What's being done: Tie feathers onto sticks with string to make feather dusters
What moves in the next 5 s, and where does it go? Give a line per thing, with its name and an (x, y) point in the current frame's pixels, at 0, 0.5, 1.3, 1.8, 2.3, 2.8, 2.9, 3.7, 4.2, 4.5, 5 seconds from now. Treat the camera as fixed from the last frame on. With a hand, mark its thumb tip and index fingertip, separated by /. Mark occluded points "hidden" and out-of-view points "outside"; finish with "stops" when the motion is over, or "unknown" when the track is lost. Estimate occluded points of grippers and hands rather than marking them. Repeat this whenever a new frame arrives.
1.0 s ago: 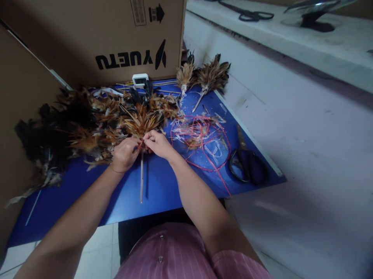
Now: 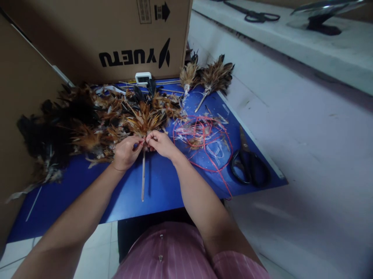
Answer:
left hand: (143, 144)/(140, 143) (141, 142)/(131, 136) (139, 141)/(138, 143) (141, 140)/(139, 142) (144, 145)/(142, 144) (144, 146)/(145, 145) (144, 146)/(146, 145) (142, 143)/(144, 144) (141, 144)/(140, 144) stops
right hand: (148, 141)/(147, 142) (151, 142)/(150, 143) (152, 143)/(152, 145) (152, 144)/(152, 146) (149, 145)/(149, 148) (147, 147)/(147, 149) (147, 147)/(147, 149) (147, 143)/(142, 145) (147, 144)/(143, 145) (147, 145)/(144, 147) (145, 140)/(139, 140)

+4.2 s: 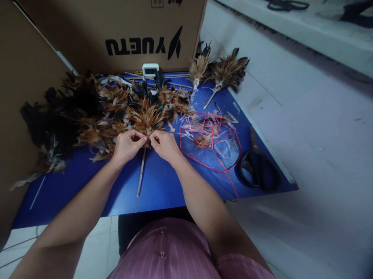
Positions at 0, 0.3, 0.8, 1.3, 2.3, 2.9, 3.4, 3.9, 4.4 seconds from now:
left hand: (146, 138)/(145, 139) (148, 139)/(144, 138) (144, 139)/(145, 137) (142, 136)/(143, 134) (145, 134)/(138, 123) (143, 134)/(136, 123) (142, 133)/(135, 124) (143, 133)/(134, 123) (143, 135)/(134, 121)
right hand: (153, 139)/(149, 140) (153, 140)/(149, 142) (151, 135)/(144, 134) (149, 132)/(143, 129) (150, 131)/(148, 123) (153, 132)/(149, 125) (153, 131)/(152, 126) (155, 131)/(153, 127) (149, 146)/(151, 149)

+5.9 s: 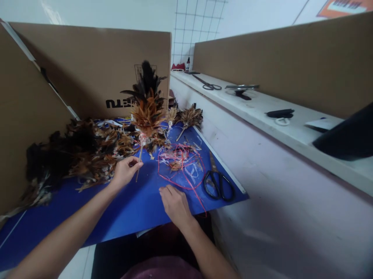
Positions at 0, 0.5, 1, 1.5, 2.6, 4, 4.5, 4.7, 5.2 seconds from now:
brown and black feather duster: (147, 115) (165, 98) (177, 108) (180, 113) (179, 119) stops
left hand: (142, 163)/(141, 164) (160, 142)/(158, 143) (179, 129)/(177, 129) (179, 130)/(177, 129) (171, 131)/(168, 130) (105, 219)/(107, 204) (107, 219)/(108, 201) (106, 218)/(108, 202) (96, 207)/(93, 192)
right hand: (163, 192)/(159, 193) (167, 200)/(164, 203) (168, 201)/(167, 204) (173, 195)/(168, 201) (174, 195)/(168, 200) (166, 197)/(165, 189) (139, 201)/(140, 184) (121, 191)/(127, 175) (105, 177)/(112, 168)

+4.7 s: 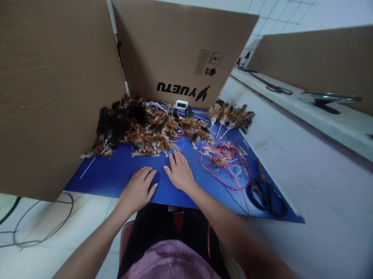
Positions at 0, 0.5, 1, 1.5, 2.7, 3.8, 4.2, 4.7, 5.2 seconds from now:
bare wooden stick: hidden hidden hidden hidden hidden (187, 88) (171, 94) (142, 86) (135, 87)
large bundle of black feathers: (109, 129) (109, 129) (111, 124) (123, 124) (128, 125) stops
left hand: (156, 185)/(157, 172) (150, 172)/(149, 159) (128, 134)/(108, 125) (130, 135)/(122, 126) (174, 148)/(175, 140) (176, 142)/(175, 133) (175, 137)/(177, 143) (167, 136)/(166, 138) (165, 136)/(165, 138)
right hand: (166, 167)/(171, 155) (154, 150)/(159, 144) (166, 143)/(165, 147) (172, 139)/(169, 142) (193, 114)/(194, 114) (191, 109)/(193, 107) (171, 114)/(172, 117) (175, 106)/(177, 107) (181, 104)/(179, 105)

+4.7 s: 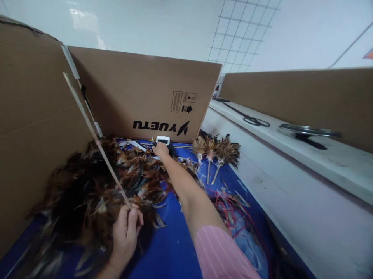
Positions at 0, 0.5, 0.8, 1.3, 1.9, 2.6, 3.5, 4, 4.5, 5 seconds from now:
bare wooden stick: (98, 143) (87, 145) (90, 146) (90, 152) (118, 140) (133, 162) (136, 139) (152, 151) (151, 154) (149, 157)
small bunch of black feathers: (156, 150) (155, 144) (155, 164) (152, 175) stops
bunch of brown feathers: (175, 175) (175, 175) (175, 175) (175, 175) (178, 176) (180, 194) (171, 181) stops
left hand: (136, 210)/(137, 209) (134, 211)/(136, 210) (136, 213)/(137, 212) (135, 213)/(136, 211) (145, 210)/(144, 208) (129, 204)/(132, 202) (132, 212)/(133, 213) (146, 212)/(144, 215) unknown
right hand: (154, 147)/(156, 147) (160, 145)/(158, 144) (157, 157)/(154, 158) unknown

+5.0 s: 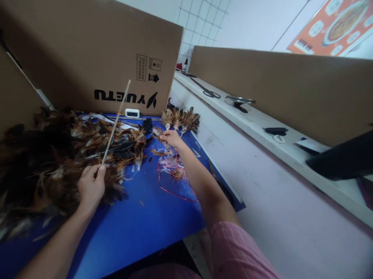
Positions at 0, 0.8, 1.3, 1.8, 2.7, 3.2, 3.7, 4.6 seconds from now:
bare wooden stick: (115, 124) (123, 127) (120, 124) (120, 124) (117, 120) (116, 120) (94, 104) (114, 105)
small tuft of brown feathers: (159, 135) (160, 157) (158, 158) (153, 166) (152, 167) (172, 151) hidden hidden
left hand: (103, 167)/(107, 166) (108, 169)/(112, 166) (107, 168)/(111, 165) (106, 169)/(112, 165) (104, 168)/(109, 165) (104, 168)/(108, 164) (91, 166)/(97, 161) (117, 169)/(118, 172)
right hand: (160, 137)/(161, 140) (164, 158)/(166, 161) (161, 163)/(163, 156) (173, 154)/(172, 147) (154, 173)/(156, 169) (176, 148)/(179, 150) (158, 146)/(155, 147) (183, 148)/(181, 152)

